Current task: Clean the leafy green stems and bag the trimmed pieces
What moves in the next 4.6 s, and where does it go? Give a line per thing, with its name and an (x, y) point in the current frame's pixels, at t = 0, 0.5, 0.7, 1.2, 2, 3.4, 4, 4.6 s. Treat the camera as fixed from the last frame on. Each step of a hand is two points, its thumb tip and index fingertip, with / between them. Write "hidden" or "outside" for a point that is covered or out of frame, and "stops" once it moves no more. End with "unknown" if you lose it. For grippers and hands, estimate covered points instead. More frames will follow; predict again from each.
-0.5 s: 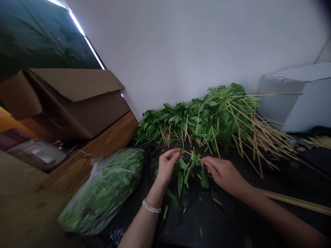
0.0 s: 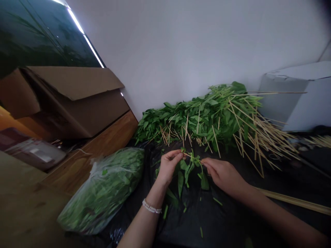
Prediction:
bamboo skewer with leafy greens: (194, 161) (195, 160) (195, 161) (195, 161) (195, 162) (201, 153) (201, 154) (200, 155)
leafy green sprig: hidden hidden hidden hidden hidden (177, 169) (175, 162) (174, 165)
left hand: (184, 154)/(183, 151) (183, 153)/(183, 152) (183, 154)/(184, 153) (184, 154)/(184, 154) (186, 156)/(186, 157) (183, 171)/(183, 168) (170, 161)/(177, 156) (173, 152)/(173, 149)
right hand: (206, 165)/(200, 166) (206, 165)/(200, 166) (206, 165)/(200, 166) (206, 165)/(200, 166) (206, 167)/(201, 170) (212, 158)/(208, 160) (212, 157)/(207, 160) (210, 159)/(205, 161)

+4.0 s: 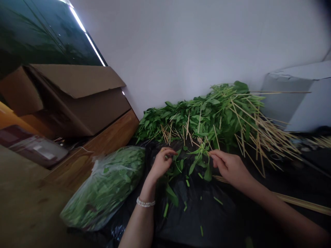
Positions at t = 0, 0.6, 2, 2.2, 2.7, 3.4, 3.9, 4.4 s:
bamboo skewer with leafy greens: (202, 153) (201, 154) (195, 162) stops
leafy green sprig: (176, 161) (175, 164) (179, 165) (179, 165) (180, 165) (181, 164) (184, 163) (187, 165)
left hand: (171, 160)/(178, 155) (175, 151)/(174, 148) (184, 155)/(182, 154) (184, 155)/(183, 154) (185, 155)/(183, 154) (185, 155)/(184, 154) (186, 156)/(185, 155) (190, 158)/(189, 158)
right hand: (213, 157)/(208, 159) (212, 159)/(206, 160) (205, 165)/(201, 169) (205, 165)/(201, 169) (205, 165)/(201, 169) (205, 165)/(201, 170) stops

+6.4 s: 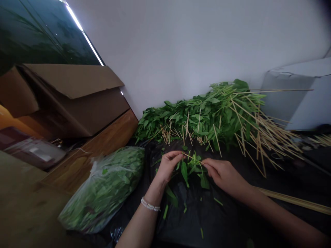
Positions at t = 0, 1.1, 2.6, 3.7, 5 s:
left hand: (184, 155)/(184, 153) (186, 159)/(184, 157) (185, 157)/(184, 155) (181, 152)/(177, 149) (187, 161)/(183, 149)

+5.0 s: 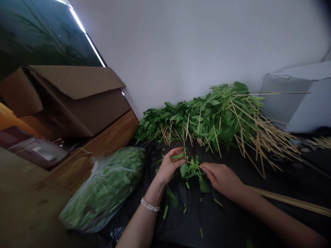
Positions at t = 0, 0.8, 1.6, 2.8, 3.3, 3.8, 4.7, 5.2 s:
bamboo skewer with leafy greens: (193, 167) (196, 159) (196, 160) (193, 164) (193, 165) (193, 165) (192, 166) (193, 161)
broad-leaf green sprig: hidden (166, 179) (166, 167) (177, 170) (176, 170) (176, 171) (177, 173) (181, 171)
left hand: (187, 161)/(183, 150) (169, 172)/(162, 174) (168, 156)/(169, 156) (181, 158)/(179, 156) (181, 158)/(179, 157) (181, 158)/(179, 157) (183, 159)/(181, 158) (177, 154)/(178, 155)
right hand: (205, 169)/(198, 171) (209, 163)/(203, 163) (208, 164)/(202, 164) (203, 168)/(199, 170) (204, 168)/(198, 170) (204, 168)/(198, 170) (204, 169)/(198, 171) (207, 165)/(200, 165)

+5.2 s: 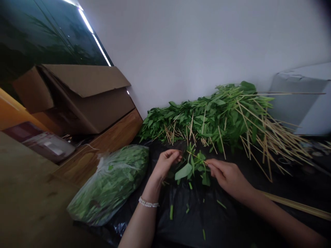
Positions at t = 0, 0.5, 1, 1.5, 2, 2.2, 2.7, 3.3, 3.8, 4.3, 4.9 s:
bamboo skewer with leafy greens: (197, 161) (207, 150) (206, 150) (206, 150) (196, 163) (196, 165) stops
broad-leaf green sprig: (184, 171) (191, 155) (190, 155) (189, 157) (185, 172) (185, 175) (184, 175) (185, 176) (185, 176) hidden hidden
narrow-leaf green sprig: hidden (174, 169) (171, 157) (178, 165) (176, 170) (177, 172) (177, 172) (180, 170) (178, 175) (184, 180) (187, 181)
left hand: (181, 153)/(182, 154) (180, 167)/(180, 164) (170, 150)/(170, 147) (165, 147)/(164, 142) (176, 151)/(174, 144) (179, 153)/(178, 148) (185, 157)/(184, 152) (188, 160)/(186, 155) (186, 158)/(185, 155) (187, 160)/(185, 158) (188, 161)/(186, 159)
right hand: (211, 166)/(204, 165) (221, 154)/(216, 154) (218, 156)/(214, 155) (218, 157)/(213, 156) (208, 167)/(204, 170) (207, 168)/(203, 173) (206, 169)/(202, 173) (207, 170)/(205, 177) (207, 169)/(202, 174) (207, 170)/(202, 176) (207, 170)/(201, 173)

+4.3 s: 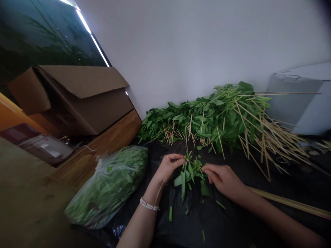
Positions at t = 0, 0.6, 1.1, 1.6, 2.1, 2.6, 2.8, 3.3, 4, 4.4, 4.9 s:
bamboo skewer with leafy greens: (194, 167) (193, 167) (193, 167) (180, 150) (192, 133) (189, 128) (179, 116) (182, 102) hidden hidden hidden
left hand: (187, 160)/(185, 159) (187, 161)/(185, 159) (190, 162)/(192, 160) (169, 147)/(170, 144) (188, 152)/(189, 156) (210, 144)/(211, 146) (191, 126)/(192, 130) (189, 110)/(189, 113) (192, 188)/(196, 187) (166, 202)/(170, 200) (102, 176)/(102, 172)
right hand: (206, 171)/(201, 176) (206, 170)/(200, 174) (205, 170)/(199, 171) (210, 163)/(207, 168) (212, 158)/(208, 161) (214, 159)/(207, 158) (208, 167)/(200, 161) (204, 176)/(195, 173) (209, 173)/(200, 170) (210, 174)/(203, 172) (209, 179)/(202, 178)

